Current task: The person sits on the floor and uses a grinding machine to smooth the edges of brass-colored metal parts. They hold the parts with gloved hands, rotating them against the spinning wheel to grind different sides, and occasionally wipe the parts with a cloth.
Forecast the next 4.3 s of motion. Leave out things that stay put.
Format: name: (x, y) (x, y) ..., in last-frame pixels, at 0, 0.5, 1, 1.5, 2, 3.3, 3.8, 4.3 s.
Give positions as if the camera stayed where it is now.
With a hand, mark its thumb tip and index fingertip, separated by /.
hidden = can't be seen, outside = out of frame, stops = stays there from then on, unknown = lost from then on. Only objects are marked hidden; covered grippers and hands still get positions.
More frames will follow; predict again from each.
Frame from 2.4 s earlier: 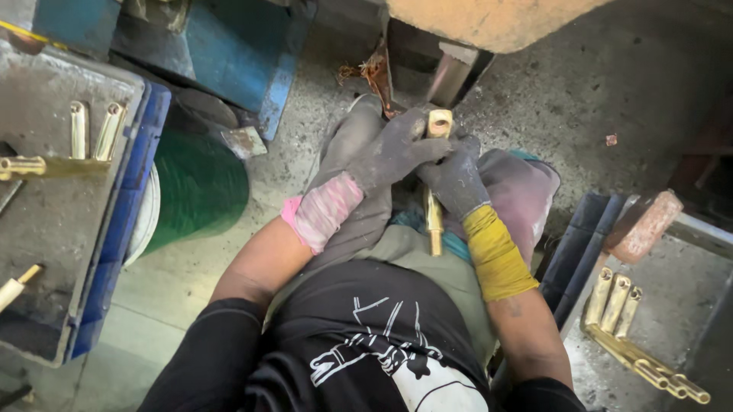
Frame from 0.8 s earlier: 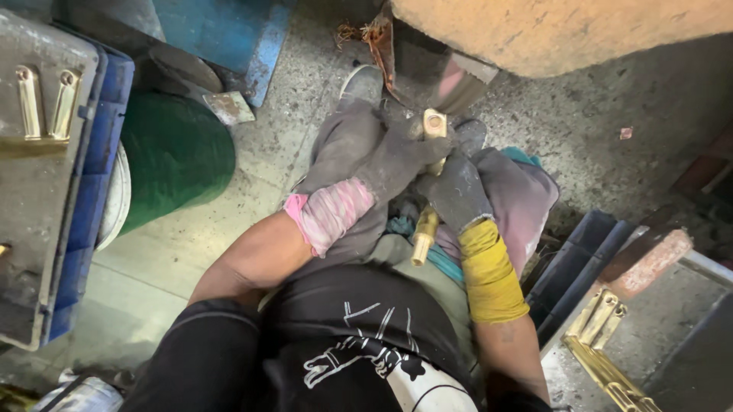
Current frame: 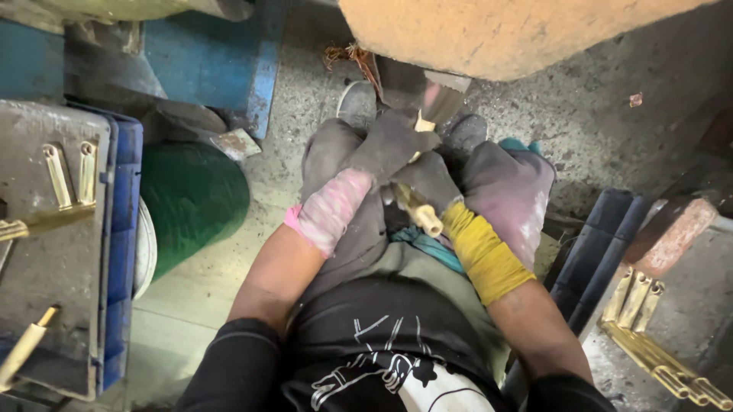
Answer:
bent brass spout pipe: (407, 198) (393, 191) (390, 201) (400, 219) (428, 222) (446, 182) (431, 189) (465, 220)
left hand: (437, 139)/(430, 113) (427, 140)/(422, 121) (427, 151)/(419, 135) (428, 163)/(422, 149) (441, 220)/(424, 187) (454, 141)/(447, 139) (438, 158)/(429, 140) (434, 224)/(460, 210)
right hand: (392, 179)/(394, 185) (375, 166)/(378, 172) (375, 174)/(375, 172) (381, 190)/(381, 190) (434, 234)/(441, 210) (481, 179)/(480, 173) (458, 201)/(455, 179) (443, 194)/(431, 172)

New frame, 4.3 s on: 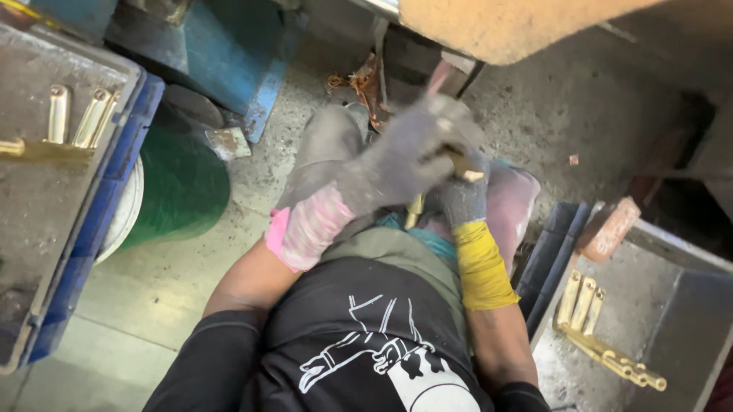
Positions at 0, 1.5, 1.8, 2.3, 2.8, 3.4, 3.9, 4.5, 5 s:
bent brass spout pipe: (460, 166) (364, 150) (370, 147) (390, 157) (371, 121) (381, 111) (392, 101) (405, 123) (403, 125)
left hand: (439, 157)/(465, 133) (356, 111)/(358, 118) (360, 125)/(367, 120) (387, 139)/(382, 124) (393, 130)/(380, 113) (408, 118)/(401, 112) (409, 108)/(403, 108) (419, 98)/(409, 96) (410, 93)/(406, 92)
right hand: (439, 157)/(431, 136) (385, 134)/(385, 131) (391, 127)/(387, 127) (417, 147)/(412, 134) (428, 140)/(426, 132) (418, 130)/(416, 134) (421, 124)/(419, 129) (415, 125)/(425, 112) (419, 122)/(421, 112)

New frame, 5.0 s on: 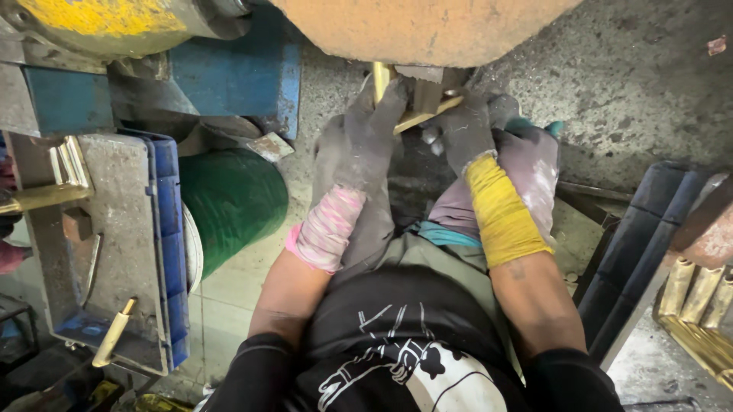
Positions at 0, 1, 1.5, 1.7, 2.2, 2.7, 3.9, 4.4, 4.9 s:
bent brass spout pipe: (403, 124) (389, 125) (397, 129) (386, 144) (393, 135) (398, 128) (372, 308) (395, 251) (514, 254)
left hand: (395, 92)/(395, 84) (379, 87)/(390, 94) (390, 92)/(398, 100) (377, 111)/(386, 116) (383, 100)/(392, 107) (383, 87)/(399, 98) (365, 363)/(344, 331) (416, 323)/(418, 270) (334, 252)/(323, 223)
right hand: (425, 111)/(427, 94) (419, 101)/(424, 87) (422, 105)/(413, 102) (407, 135)/(402, 139) (415, 122)/(407, 111) (416, 118)/(412, 121) (407, 203)/(413, 179) (409, 266)/(417, 227) (473, 242)/(487, 229)

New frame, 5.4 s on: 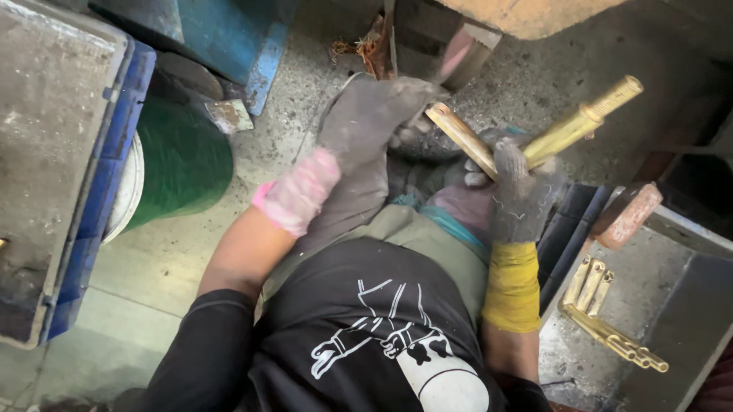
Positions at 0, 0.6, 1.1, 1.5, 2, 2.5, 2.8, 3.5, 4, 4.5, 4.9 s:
bent brass spout pipe: (529, 156) (476, 117) (485, 123) (476, 121) (473, 120) (469, 119) (485, 128) (473, 138) (474, 137) (469, 134) (470, 124)
left hand: (411, 95)/(424, 103) (415, 71)/(422, 86) (424, 73)/(435, 85) (415, 66)/(425, 81) (412, 68)/(417, 86) (409, 71)/(412, 87) (426, 77)/(429, 95) (425, 68)/(431, 96) (426, 69)/(437, 97) (426, 72)/(433, 97) (422, 73)/(429, 93)
right hand: (505, 142)/(497, 142) (489, 91)/(498, 102) (505, 87)/(500, 102) (497, 97)/(499, 94) (503, 89)/(498, 95) (499, 79)/(484, 92) (515, 83)/(491, 99) (506, 97)/(491, 110) (506, 86)/(493, 104) (499, 92)/(496, 101) (496, 87)/(492, 104)

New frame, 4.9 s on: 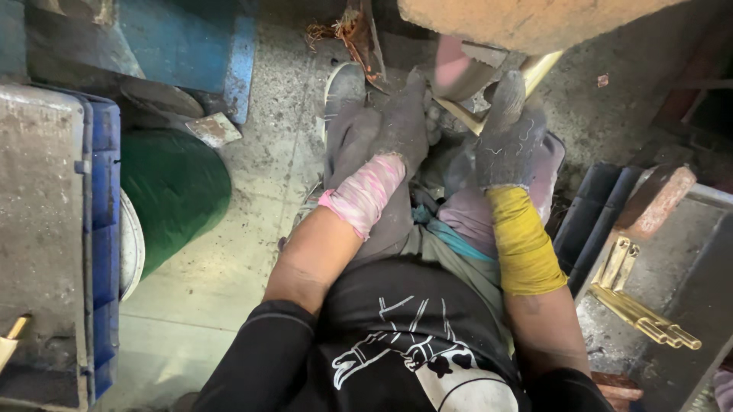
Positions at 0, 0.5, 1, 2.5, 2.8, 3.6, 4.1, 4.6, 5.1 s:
bent brass spout pipe: (478, 127) (472, 118) (458, 111) (487, 281) (493, 307) (497, 300) (502, 232) (492, 251) (431, 167)
reddish polishing compound bar: (656, 204) (656, 204) (656, 204) (656, 204) (656, 204) (656, 204) (656, 204) (656, 204) (675, 193)
left hand: (417, 73)/(427, 95) (408, 69)/(416, 92) (390, 69)/(403, 90) (386, 186)/(438, 159) (408, 218)/(465, 188) (429, 199)/(450, 139) (521, 274)/(550, 268) (458, 230)/(472, 204) (410, 147)/(406, 128)
right hand: (504, 87)/(500, 100) (500, 85)/(511, 83) (467, 104)/(487, 92) (477, 278)/(506, 245) (472, 291)/(507, 254) (479, 310)/(509, 279) (459, 268)/(483, 250) (557, 241)/(559, 196) (665, 186)/(728, 189)

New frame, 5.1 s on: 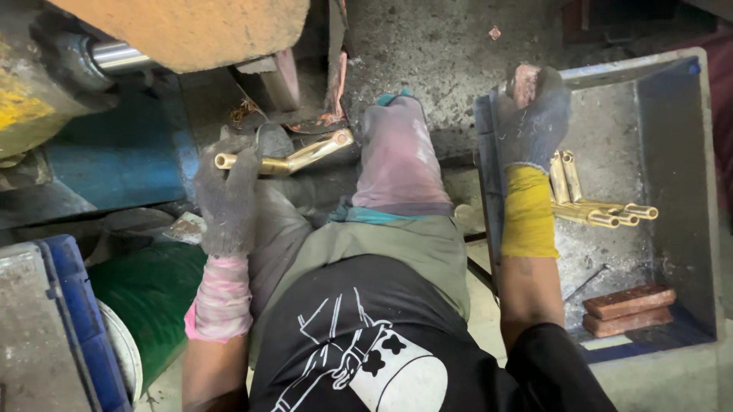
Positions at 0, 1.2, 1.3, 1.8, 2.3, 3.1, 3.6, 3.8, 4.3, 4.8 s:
bent brass spout pipe: (284, 166) (266, 123) (268, 123) (264, 136) (273, 177) (292, 152) (277, 136) (276, 122) (281, 117) (282, 115)
reddish polishing compound bar: (526, 89) (299, 146) (302, 146) (349, 118) (526, 87) (517, 100) stops
left hand: (251, 158)/(245, 146) (257, 107)/(244, 101) (259, 106)/(246, 102) (256, 117)/(239, 105) (258, 163)/(245, 150) (257, 156)/(237, 135) (254, 119)/(274, 119) (254, 113)/(273, 115) (248, 107)/(262, 97) (255, 105)/(266, 92)
right hand: (500, 88)/(544, 62) (282, 129)/(269, 132) (286, 128)/(271, 130) (346, 106)/(322, 109) (515, 84)/(542, 69) (374, 118)/(350, 129) (331, 86)/(330, 120) (334, 78)/(333, 112) (343, 80)/(330, 111) (337, 78)/(331, 107)

